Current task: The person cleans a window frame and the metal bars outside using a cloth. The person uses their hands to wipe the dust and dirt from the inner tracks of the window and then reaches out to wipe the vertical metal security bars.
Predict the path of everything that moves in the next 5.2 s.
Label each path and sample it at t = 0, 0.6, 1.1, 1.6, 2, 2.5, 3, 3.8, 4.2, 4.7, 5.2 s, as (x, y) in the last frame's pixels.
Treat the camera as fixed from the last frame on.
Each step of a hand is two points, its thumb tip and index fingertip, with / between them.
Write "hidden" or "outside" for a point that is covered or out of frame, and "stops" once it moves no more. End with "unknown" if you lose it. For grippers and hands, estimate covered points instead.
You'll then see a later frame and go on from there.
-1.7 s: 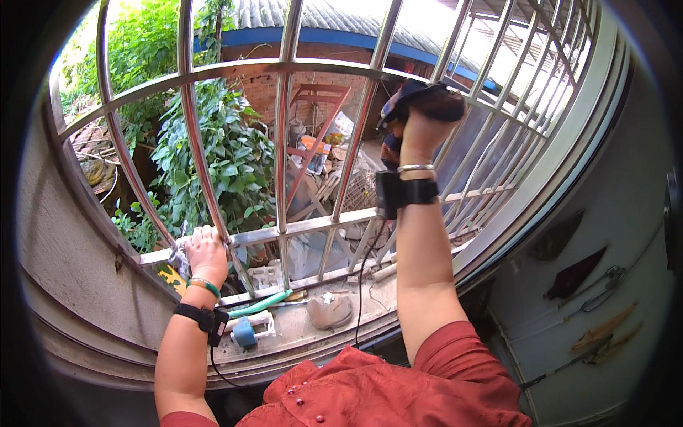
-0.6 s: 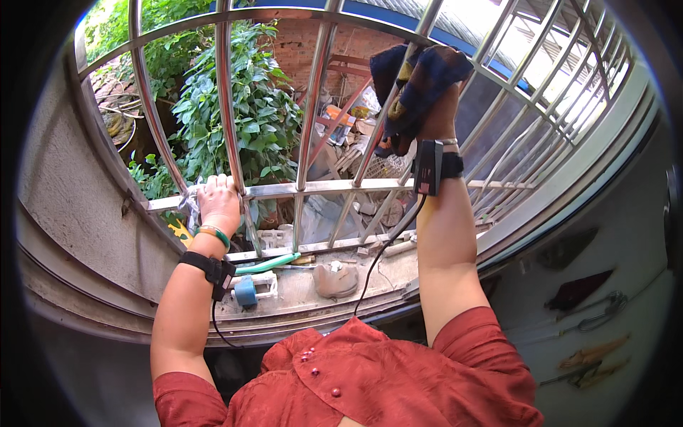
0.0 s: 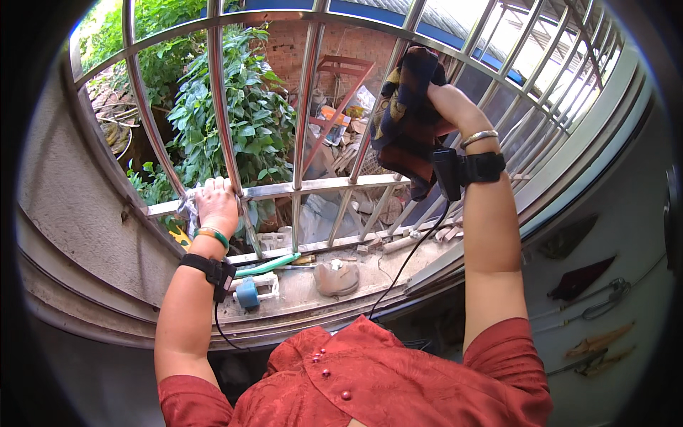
dark navy and orange striped cloth: (410, 115) (416, 101) (364, 78) (371, 81) (381, 72) (353, 90) (369, 93) (382, 73) (351, 92) (356, 166) (364, 107)
right hand: (422, 82)/(417, 102) (432, 68)/(446, 80) (422, 57)/(404, 54) (412, 53)/(391, 48) (387, 54)/(404, 59) (394, 65)/(384, 62) (405, 49)/(386, 43) (385, 51)/(389, 48) (391, 60)/(378, 59) (346, 164)/(361, 152) (363, 97)/(386, 76)

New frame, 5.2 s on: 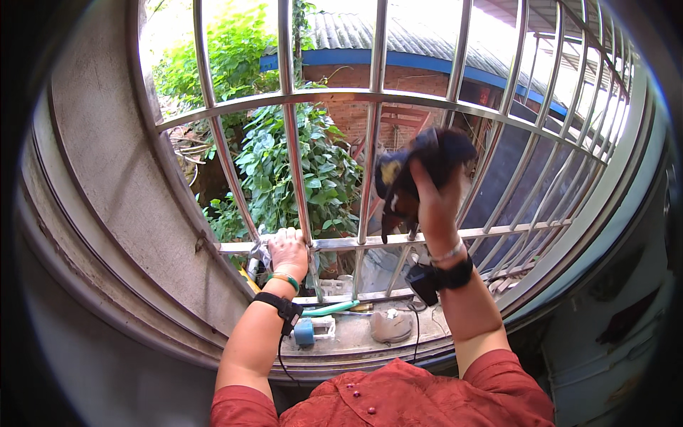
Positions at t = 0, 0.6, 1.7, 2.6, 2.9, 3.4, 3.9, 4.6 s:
dark navy and orange striped cloth: (416, 173) (362, 152) (393, 138) (351, 155) (358, 158) (360, 183) (376, 132) (418, 236)
light grey crumpled rag: (261, 253) (262, 256) (262, 256) (263, 257) (262, 255) (262, 256) (263, 250) (297, 263)
left hand: (301, 245)/(300, 237) (303, 242)/(303, 238) (304, 242)/(303, 239) (304, 242)/(303, 237) (303, 242)/(302, 236) (303, 252)/(299, 237) (298, 253)/(293, 235) (306, 250)/(292, 220)
right hand: (414, 164)/(434, 143) (389, 107)/(374, 108) (353, 128)/(387, 117) (389, 113)/(376, 113) (386, 104)/(371, 112) (382, 153)/(366, 159) (355, 129)/(367, 124) (416, 235)/(429, 218)

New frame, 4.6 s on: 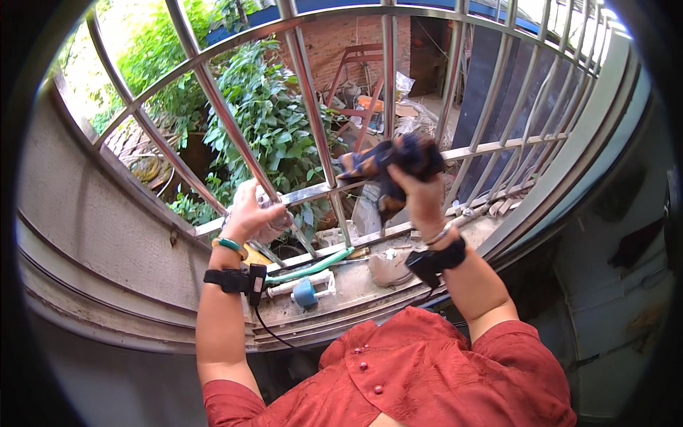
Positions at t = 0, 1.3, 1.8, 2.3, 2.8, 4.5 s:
dark navy and orange striped cloth: (395, 167) (441, 143) (444, 65) (445, 66) (447, 73) (454, 145)
light grey crumpled rag: (271, 224) (276, 211) stops
left hand: (281, 208)/(261, 180) (230, 82)/(229, 103) (224, 90)/(230, 104) (222, 92)/(228, 109) (235, 86)/(235, 107) (231, 82)/(231, 106)
right hand: (392, 165)/(403, 144) (429, 146)/(439, 136) (466, 31)/(455, 33) (457, 33)/(451, 30) (451, 33)/(450, 32) (436, 154)/(446, 146)

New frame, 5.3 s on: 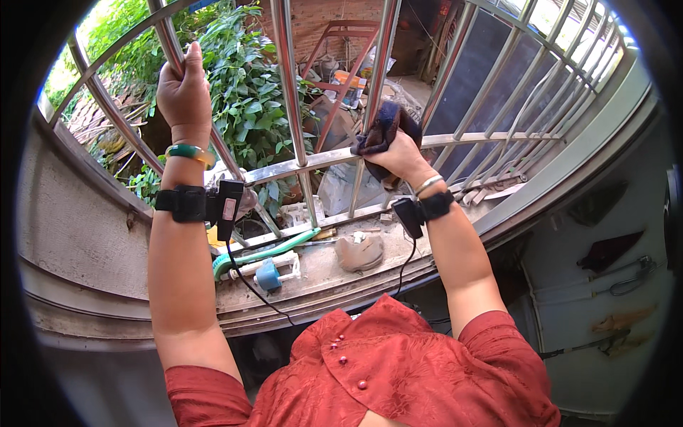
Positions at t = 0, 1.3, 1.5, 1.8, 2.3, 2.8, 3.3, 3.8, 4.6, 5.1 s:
dark navy and orange striped cloth: (386, 132) (337, 155) (364, 212) (419, 175) (392, 169) (408, 163) (390, 170) (383, 194) (406, 166) (392, 201)
left hand: (191, 46)/(189, 70) (187, 49)/(189, 65) (186, 47)/(187, 66) (183, 47)/(179, 74) (178, 49)/(177, 75) (170, 55)/(170, 81) (169, 55)/(171, 83) (170, 56)/(171, 76) (175, 48)/(174, 71) (181, 47)/(178, 72)
right hand: (368, 150)/(376, 129) (326, 183)/(331, 154) (360, 220)/(361, 197) (415, 174)/(422, 160) (402, 161)/(399, 148) (386, 158)/(413, 151) (392, 165)/(395, 148) (367, 200)/(383, 187) (390, 162)/(403, 157) (383, 199)/(393, 192)

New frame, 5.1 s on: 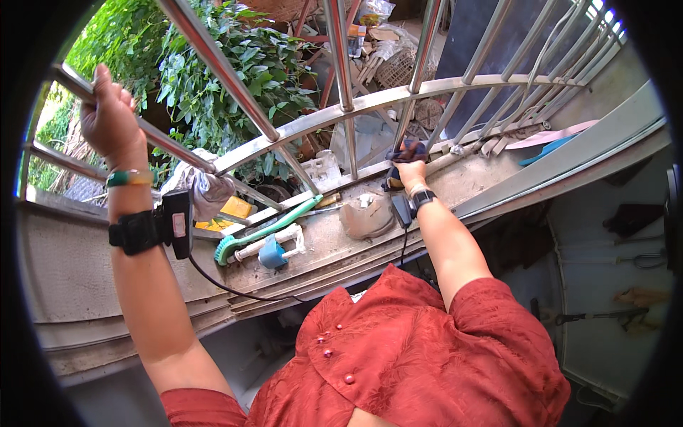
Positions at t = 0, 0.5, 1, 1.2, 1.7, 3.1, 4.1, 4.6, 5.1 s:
dark navy and orange striped cloth: (407, 156) (393, 149) (376, 158) (376, 170) (332, 179) (451, 122) (467, 103) (443, 147) (456, 68)
left hand: (108, 58)/(112, 83) (109, 56)/(113, 80) (106, 57)/(112, 84) (100, 68)/(106, 96) (108, 56)/(114, 81) (114, 81)/(122, 94) (105, 70)/(111, 88) (104, 72)/(111, 93) (113, 56)/(118, 73)
right hand: (397, 155)/(408, 146) (375, 155)/(381, 146) (367, 167)/(373, 163) (366, 176)/(369, 169) (330, 188)/(332, 179) (441, 111)/(462, 111) (451, 91)/(474, 91) (434, 140)/(452, 136) (434, 85)/(450, 66)

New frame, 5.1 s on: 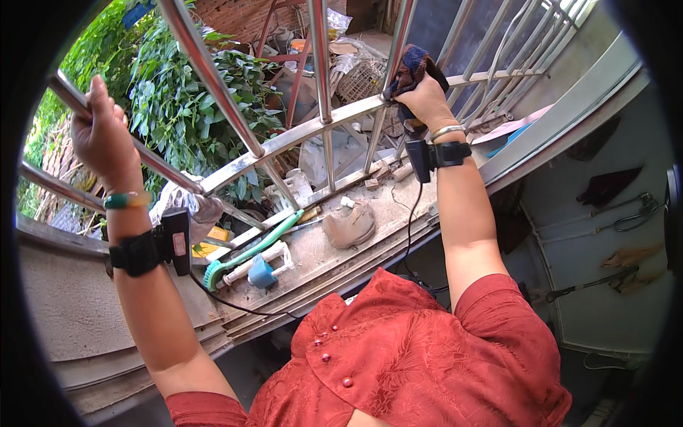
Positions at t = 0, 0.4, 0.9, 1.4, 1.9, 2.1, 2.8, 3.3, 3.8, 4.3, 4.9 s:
dark navy and orange striped cloth: (414, 75) (425, 122) (467, 1) (453, 39) outside outside outside outside outside outside outside
left hand: (99, 78)/(104, 97) (102, 77)/(107, 96) (103, 83)/(112, 99) (99, 91)/(107, 107) (109, 81)/(118, 100) (111, 80)/(119, 99) (110, 80)/(118, 101) (111, 78)/(119, 99) (111, 80)/(119, 102) (113, 84)/(121, 103) (108, 89)/(117, 106)
right hand: (395, 93)/(408, 73) (414, 120)/(429, 105) outside (444, 23)/(460, 26) outside outside outside outside outside outside outside

